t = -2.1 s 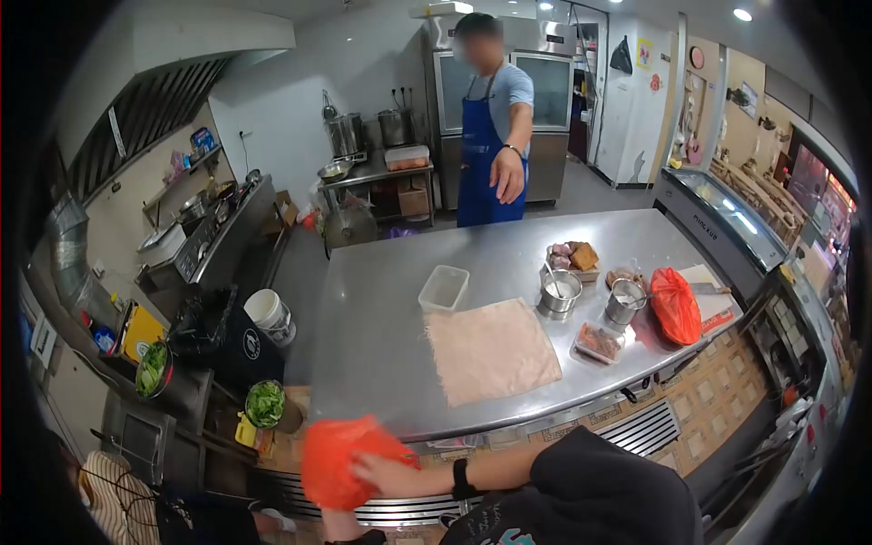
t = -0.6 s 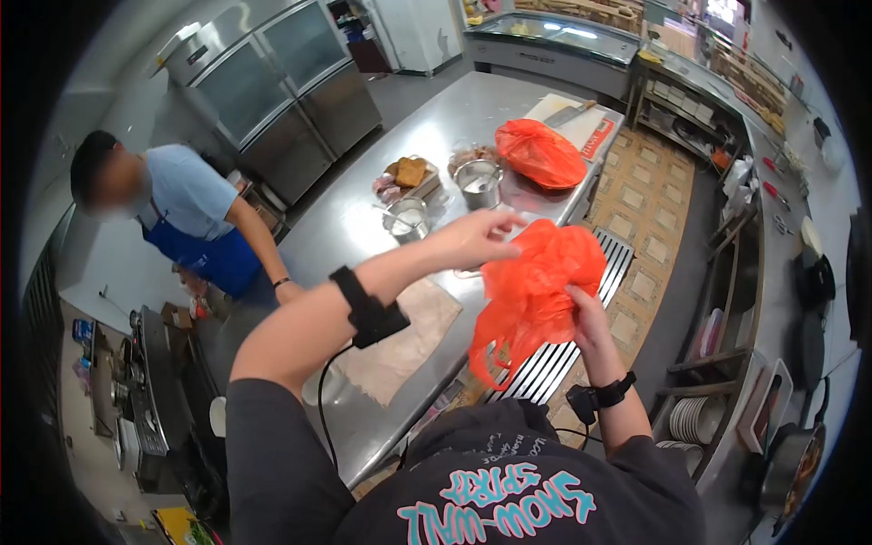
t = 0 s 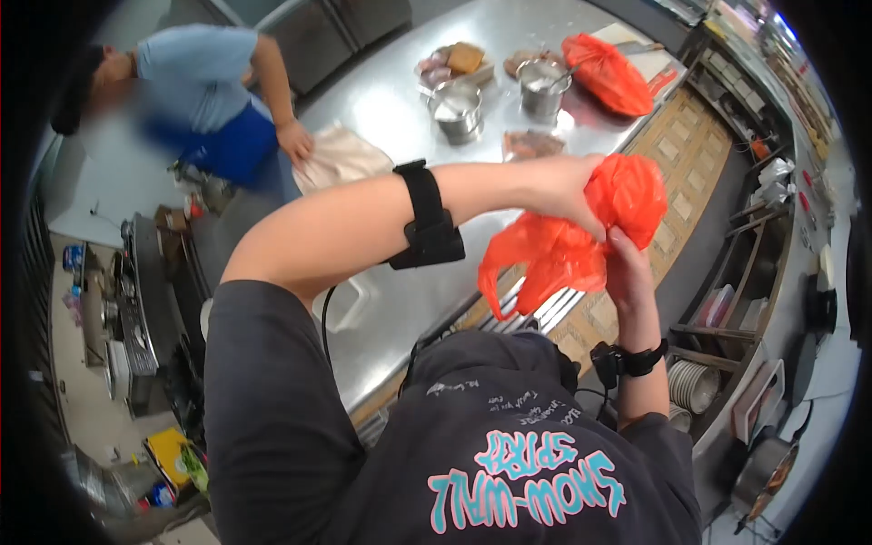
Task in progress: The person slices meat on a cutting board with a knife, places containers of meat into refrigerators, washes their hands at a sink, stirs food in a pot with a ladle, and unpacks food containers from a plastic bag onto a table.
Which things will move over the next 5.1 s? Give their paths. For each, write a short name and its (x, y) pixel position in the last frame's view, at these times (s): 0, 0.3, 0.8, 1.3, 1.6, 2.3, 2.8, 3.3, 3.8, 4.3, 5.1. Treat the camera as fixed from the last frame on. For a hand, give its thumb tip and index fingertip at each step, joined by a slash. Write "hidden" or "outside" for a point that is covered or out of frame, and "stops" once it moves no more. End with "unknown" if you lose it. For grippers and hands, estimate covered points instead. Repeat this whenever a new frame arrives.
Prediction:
crumpled red plastic bag: (589, 229) (548, 245) (609, 224) (626, 231) (615, 230) (600, 215) (558, 205) (311, 272) (278, 431) (252, 471) (193, 422)
black smartphone: hidden hidden hidden (467, 359) (458, 353) (325, 369) (237, 351) hidden hidden hidden hidden
left hand: (597, 233)/(612, 178) (542, 246)/(549, 192) (470, 361)/(473, 351) (468, 388)/(475, 368) (460, 365)/(455, 353) (296, 390)/(299, 391) (244, 364)/(241, 363) (281, 306)/(276, 293) (268, 437)/(263, 432) (247, 477)/(233, 463) (198, 425)/(194, 414)
right hand: (620, 230)/(608, 201) (568, 242)/(565, 219) (629, 220)/(628, 205) (648, 227)/(646, 215) (639, 225)/(638, 212) (625, 209)/(620, 194) (583, 203)/(578, 179) (328, 288)/(321, 266) (284, 420)/(283, 412) (253, 469)/(252, 455) (191, 418)/(183, 411)

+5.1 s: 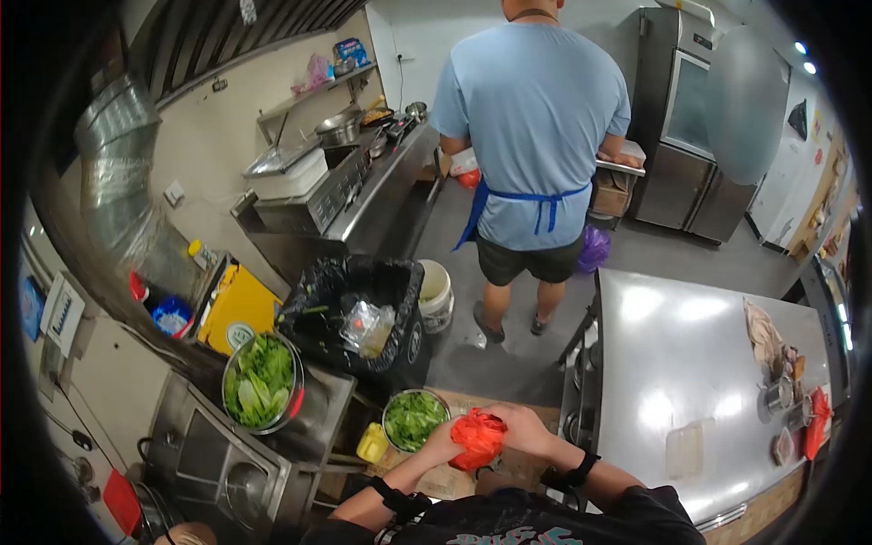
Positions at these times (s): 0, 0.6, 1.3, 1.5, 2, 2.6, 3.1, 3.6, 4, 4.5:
crumpled red plastic bag: (478, 437) (424, 231) (463, 132) (475, 126) (486, 154) (494, 151) (528, 175) stops
left hand: (475, 443)/(477, 422) (427, 234)/(418, 222) (468, 139)/(460, 125) (479, 132)/(470, 121) (485, 157)/(485, 155) (471, 145)/(467, 144) (449, 161)/(447, 167) (455, 151)/(455, 155) (468, 147)/(468, 150) (541, 165)/(543, 168)
right hand: (491, 434)/(481, 410) (485, 225)/(486, 215) (495, 198)/(496, 189) (507, 197)/(509, 187) (513, 169)/(526, 163) (502, 150)/(502, 149) (531, 173)/(533, 173) (522, 171)/(523, 174) (533, 180)/(531, 183) (540, 248)/(544, 253)

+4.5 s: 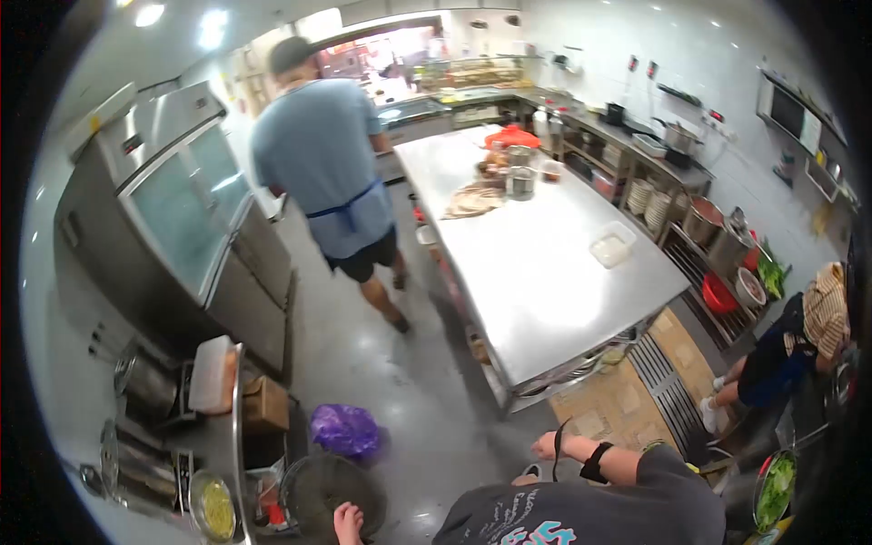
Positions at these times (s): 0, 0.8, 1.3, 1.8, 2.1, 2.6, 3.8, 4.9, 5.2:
left hand: (356, 509)/(352, 504) (676, 262)/(674, 266) (699, 238)/(696, 241) (671, 213)/(668, 216) (663, 187)/(660, 189) (623, 165)/(619, 167) (516, 122)/(515, 124) stops
right hand: (541, 454)/(533, 450) (730, 390)/(729, 393) (749, 302)/(746, 305) (726, 237)/(722, 239) (721, 228)/(719, 231) (643, 169)/(640, 171) (524, 115)/(521, 116) (509, 118)/(507, 117) (509, 122)/(507, 122)

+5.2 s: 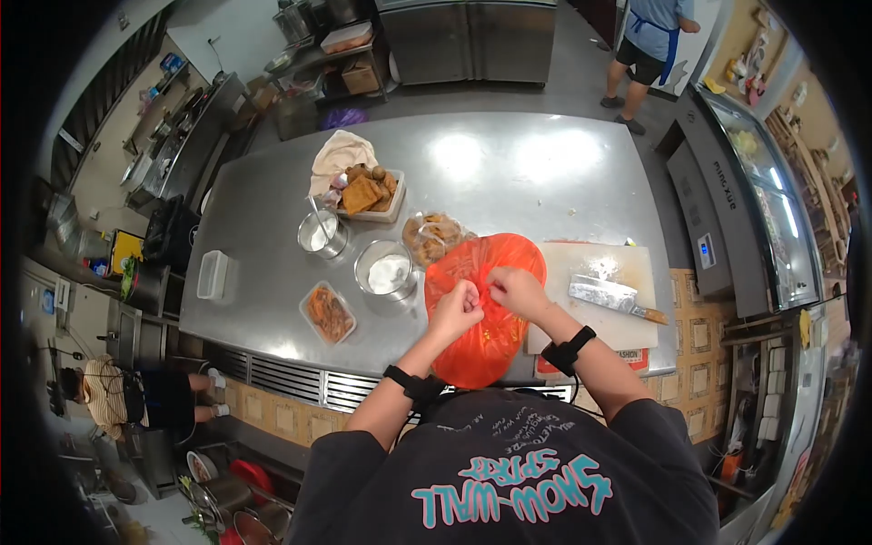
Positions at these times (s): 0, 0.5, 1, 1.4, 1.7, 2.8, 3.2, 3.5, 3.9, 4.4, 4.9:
small clear bag of dark meat: hidden hidden hidden hidden hidden (472, 313) (466, 283) (464, 287) (464, 292) (467, 296) (298, 327)
left hand: (479, 309)/(475, 298) (464, 333)/(472, 332) (453, 304)/(464, 292) (433, 301)/(435, 291) (465, 321)/(473, 297) (428, 341)/(424, 331) (452, 308)/(447, 274) (444, 304)/(444, 273) (445, 320)/(454, 286) (452, 295)/(450, 275) (254, 310)/(238, 294)
right hand: (493, 292)/(493, 282) (501, 278)/(497, 273) (497, 310)/(504, 306) (522, 312)/(516, 303) (498, 291)/(482, 276) (539, 310)/(550, 260) (512, 263)/(525, 209) (514, 265)/(529, 216) (518, 273)/(532, 225) (523, 294)/(526, 270) (510, 312)/(500, 290)

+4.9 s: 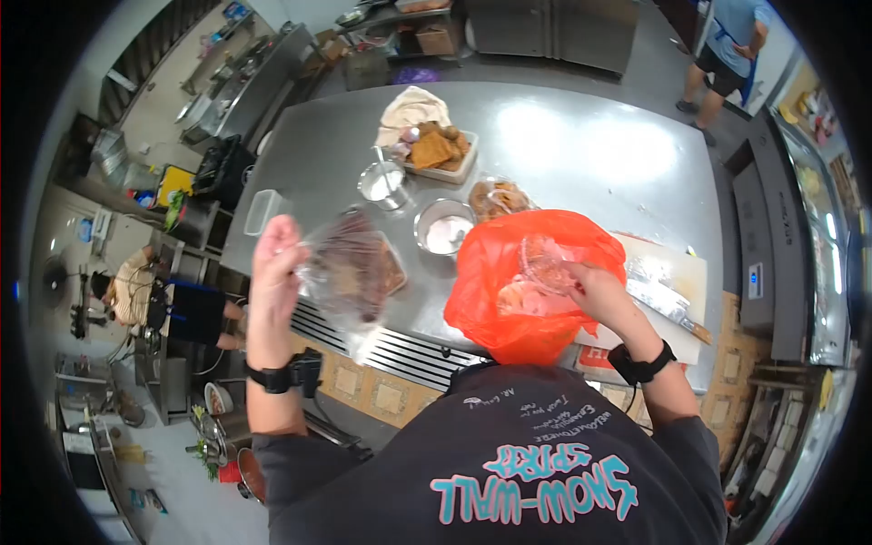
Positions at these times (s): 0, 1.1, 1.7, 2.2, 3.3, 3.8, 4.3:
large red plastic bag: (534, 283) (539, 287) (536, 270) (535, 283) (554, 287) (551, 282) (533, 306)
small clear bag of dark meat: (349, 272) (343, 244) stops
yellow bowl of food wrapped in clear plastic: (525, 296) (519, 302) (551, 301) (522, 297) (572, 169) stops
white bowl of meat wrapped in clear plastic: (552, 270) (552, 270) hidden hidden (549, 278) (551, 294) (530, 301)
left hand: (308, 247)/(292, 228) (350, 249)/(337, 233) (475, 322)/(479, 314) (476, 327)/(477, 321) (527, 287)/(526, 280) (538, 270)/(542, 267) (502, 305)/(512, 296)
right hand: (571, 294)/(565, 270) (529, 337)/(533, 320) (528, 310)/(536, 315) (546, 286)/(538, 279) (573, 154)/(576, 150) (569, 269)/(567, 239) (592, 251)/(586, 248)

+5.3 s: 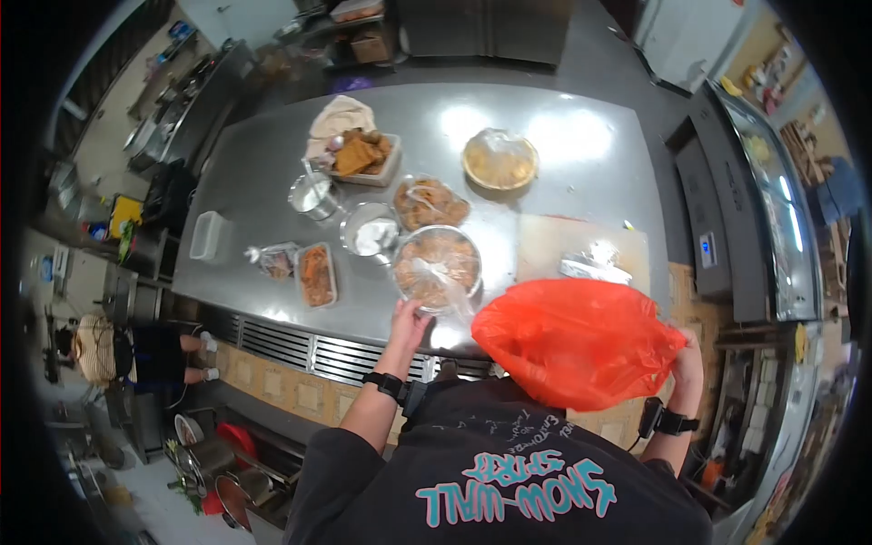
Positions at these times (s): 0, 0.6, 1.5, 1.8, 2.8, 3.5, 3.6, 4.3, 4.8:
large red plastic bag: (579, 341) (517, 373) (200, 393) (188, 377) (140, 326) (133, 243) (140, 239) (156, 170) (182, 119)
left hand: (418, 302)/(414, 292) (409, 332)/(430, 325) (194, 399)/(200, 389) (190, 380)/(195, 379) (145, 325)/(146, 319) (127, 252)/(128, 245) (127, 246)/(128, 236) (157, 172)/(160, 167) (182, 120)/(185, 114)
right hand: (660, 343)/(659, 332) (575, 383)/(573, 368) (221, 366)/(220, 364) (176, 360)/(170, 358) (135, 321)/(134, 317) (137, 246)/(138, 242) (140, 241)/(141, 236) (153, 173)/(155, 168) (182, 117)/(185, 116)

